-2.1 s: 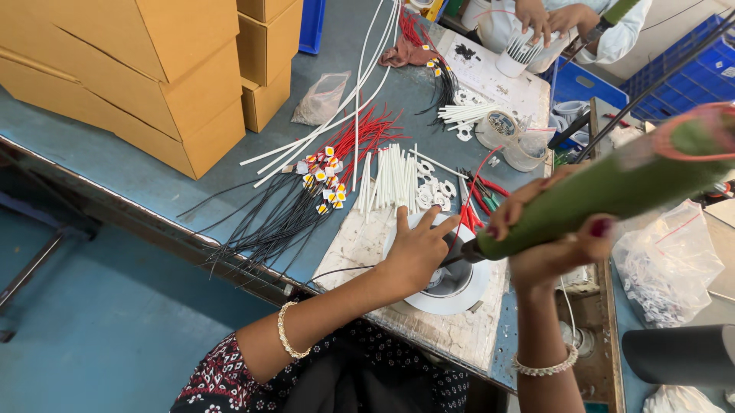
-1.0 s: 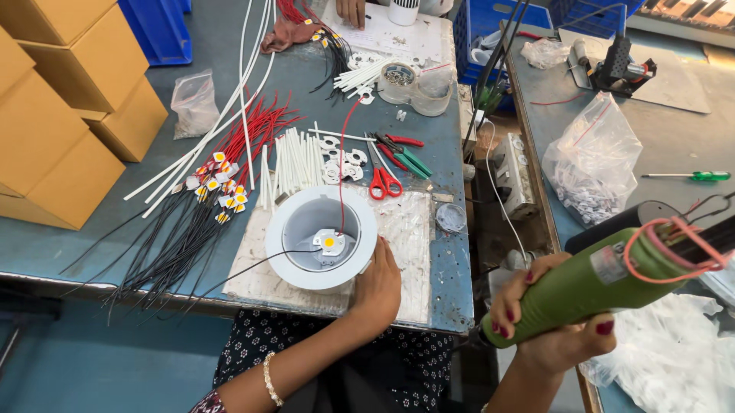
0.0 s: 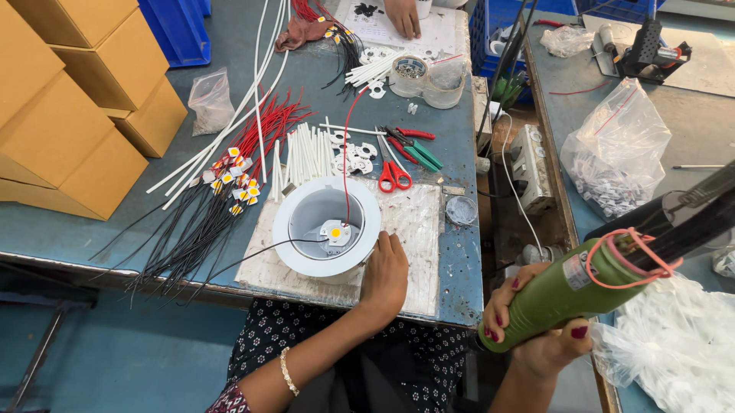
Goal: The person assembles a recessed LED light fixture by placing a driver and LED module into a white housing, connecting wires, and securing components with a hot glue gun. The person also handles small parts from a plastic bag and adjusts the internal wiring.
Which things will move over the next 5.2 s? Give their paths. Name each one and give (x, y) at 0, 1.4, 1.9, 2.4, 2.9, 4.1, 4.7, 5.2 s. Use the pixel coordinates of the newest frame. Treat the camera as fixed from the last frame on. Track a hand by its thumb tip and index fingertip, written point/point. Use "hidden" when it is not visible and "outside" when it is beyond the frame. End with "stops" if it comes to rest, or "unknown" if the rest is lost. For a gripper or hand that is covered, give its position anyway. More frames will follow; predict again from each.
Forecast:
green electric screwdriver: (563, 293) (543, 294) (538, 291) (536, 289) (533, 288) (533, 291) stops
left hand: (390, 261)/(390, 243) (400, 257)/(398, 244) (400, 248)/(397, 235) (390, 252)/(389, 239) (401, 256)/(394, 240) (430, 257)/(383, 224) (425, 248)/(382, 220) (399, 245)/(403, 239)
right hand: (588, 330)/(521, 286) (572, 326)/(509, 284) (566, 322)/(504, 283) (562, 322)/(501, 283) (559, 320)/(499, 282) (556, 324)/(499, 285) stops

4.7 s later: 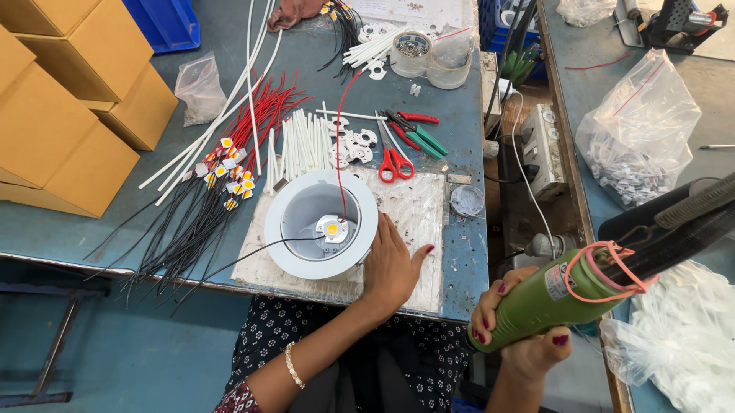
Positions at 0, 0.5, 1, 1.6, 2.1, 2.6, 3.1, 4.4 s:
green electric screwdriver: (546, 301) (541, 302) (551, 300) (528, 275) (523, 266) (532, 267) (511, 325) (412, 160)
white round LED light housing: (322, 224) (322, 224) (322, 224) (322, 224) (322, 224) (322, 224) (322, 224) (294, 236)
left hand: (427, 244)/(382, 215) (400, 242)/(404, 235) (414, 298)/(421, 288) (308, 222)/(323, 223) (309, 222)/(323, 228) (310, 217)/(318, 220) (323, 339)/(325, 328) (302, 244)/(307, 239)
right hand: (569, 340)/(508, 290) (565, 340)/(505, 288) (586, 332)/(512, 288) (554, 300)/(500, 272) (546, 288)/(495, 267) (551, 296)/(503, 268) (558, 317)/(547, 321) (479, 198)/(408, 145)

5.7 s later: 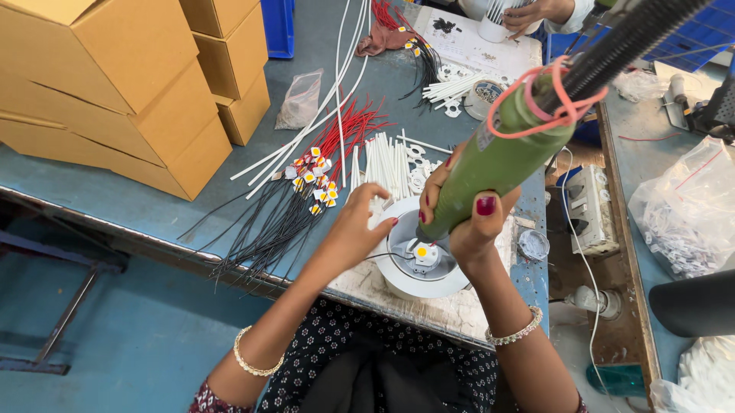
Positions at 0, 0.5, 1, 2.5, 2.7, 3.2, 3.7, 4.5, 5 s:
green electric screwdriver: (488, 166) (445, 138) (467, 145) (510, 132) (604, 147) (726, 140) stops
white round LED light housing: (425, 248) (423, 244) (421, 247) (420, 246) (415, 250) (417, 257) (435, 260) stops
left hand: (394, 225)/(386, 200) (399, 237)/(398, 208) (394, 237)/(381, 209) (397, 244)/(388, 212) (409, 230)/(409, 204) (403, 239)/(415, 213) (406, 312)/(392, 266) (409, 233)/(415, 220) (393, 212)/(409, 224)
right hand: (483, 194)/(452, 163) (446, 177)/(416, 171) (479, 172)/(439, 159) (478, 163)/(494, 159) (603, 140)/(605, 140) (557, 304)/(573, 298) (467, 259)/(475, 246) (477, 180)/(458, 176) (423, 253)/(435, 256)

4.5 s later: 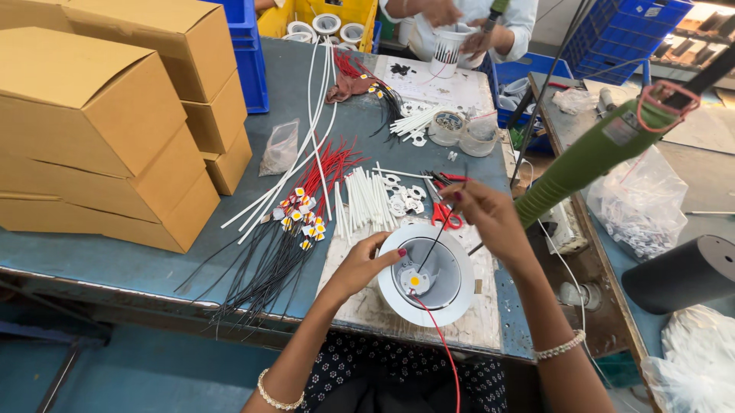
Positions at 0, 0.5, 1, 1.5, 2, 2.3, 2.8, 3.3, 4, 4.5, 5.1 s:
left hand: (400, 254)/(404, 241) (383, 237)/(399, 246) (383, 237)/(397, 250) (393, 248)/(402, 254) (394, 258)/(400, 254) (394, 259)/(405, 251) (397, 254)/(406, 246) (359, 198)/(359, 200) (376, 248)/(384, 250) (384, 253)/(391, 258) (388, 254)/(390, 254)
right hand: (453, 199)/(437, 197) (416, 271)/(427, 272) (421, 267)/(424, 266) (422, 273)/(425, 266) (418, 272)/(421, 271) (416, 266)/(420, 268) (412, 260)/(414, 260) (444, 317)/(419, 306) (495, 251)/(489, 227) (488, 290)/(481, 284) (409, 268)/(412, 268)

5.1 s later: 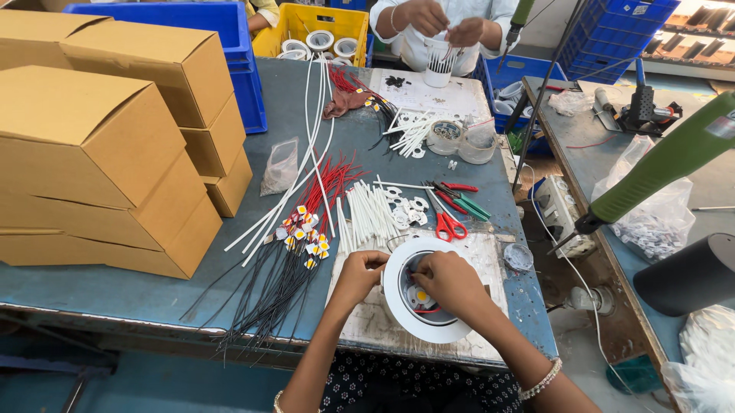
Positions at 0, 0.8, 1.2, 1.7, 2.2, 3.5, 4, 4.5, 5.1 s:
long white wire sleeve: hidden hidden hidden hidden hidden (460, 113) (457, 108) (454, 116) (467, 142)
left hand: (394, 265)/(395, 265) (394, 269)/(398, 265) (395, 269)/(401, 264) (347, 220)/(347, 221) (375, 239)/(377, 251) (410, 197)/(420, 194) (414, 196)/(425, 194) (413, 196)/(423, 194) (420, 200)/(428, 196)
right hand: (415, 279)/(419, 278) (411, 286)/(408, 275) (418, 276)/(419, 274) (434, 249)/(431, 232) (447, 258)/(452, 257) (430, 164)/(425, 157) (430, 161)/(427, 153) (432, 169)/(428, 164) (433, 187)/(430, 186)

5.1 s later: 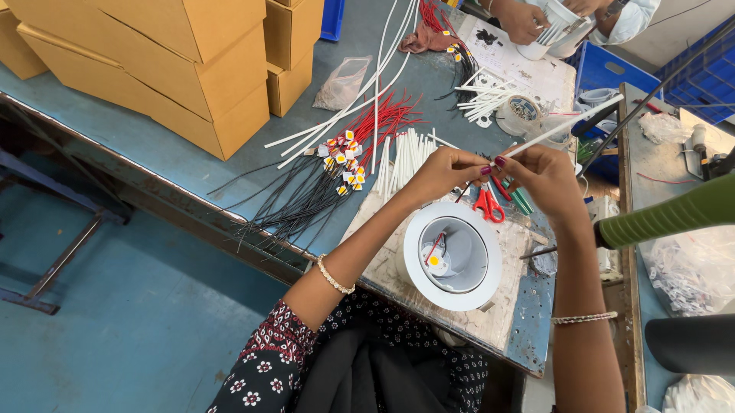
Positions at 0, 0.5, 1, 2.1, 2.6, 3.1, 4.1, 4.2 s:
long white wire sleeve: (563, 126) (503, 148) hidden (482, 194) (493, 204) (482, 206) hidden hidden
left hand: (483, 170)/(490, 170) (459, 208)/(469, 213) (428, 216)/(421, 189) (423, 252)/(443, 228) (423, 254)/(441, 252) (422, 253)/(438, 253) (433, 248)/(445, 248) (435, 248)/(447, 248)
right hand: (504, 161)/(499, 160) (476, 188)/(473, 191) (457, 220)/(445, 221) (463, 229)/(454, 229) (473, 223)/(464, 221) (479, 229)/(465, 224) stops

